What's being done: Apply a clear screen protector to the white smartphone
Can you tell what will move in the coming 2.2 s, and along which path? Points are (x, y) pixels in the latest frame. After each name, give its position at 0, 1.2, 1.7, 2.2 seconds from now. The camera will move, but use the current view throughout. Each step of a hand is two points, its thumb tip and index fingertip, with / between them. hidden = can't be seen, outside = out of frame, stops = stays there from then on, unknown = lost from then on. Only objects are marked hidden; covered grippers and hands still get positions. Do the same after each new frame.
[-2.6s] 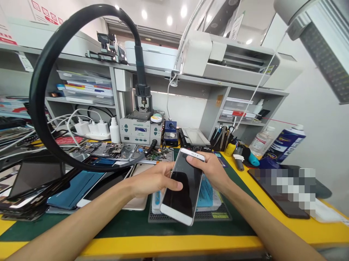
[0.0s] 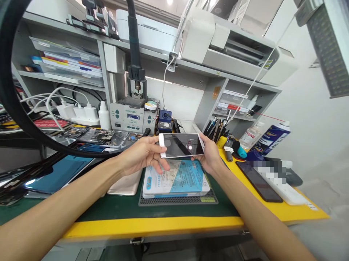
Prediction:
white smartphone: (182, 146) (177, 153) (178, 167) (173, 156)
left hand: (168, 151)/(171, 145) (166, 144)/(167, 151) (172, 166)/(184, 157) (174, 149)/(175, 151)
right hand: (198, 134)/(192, 139) (193, 137)/(189, 143) (190, 135)/(182, 144) (177, 148)/(176, 153)

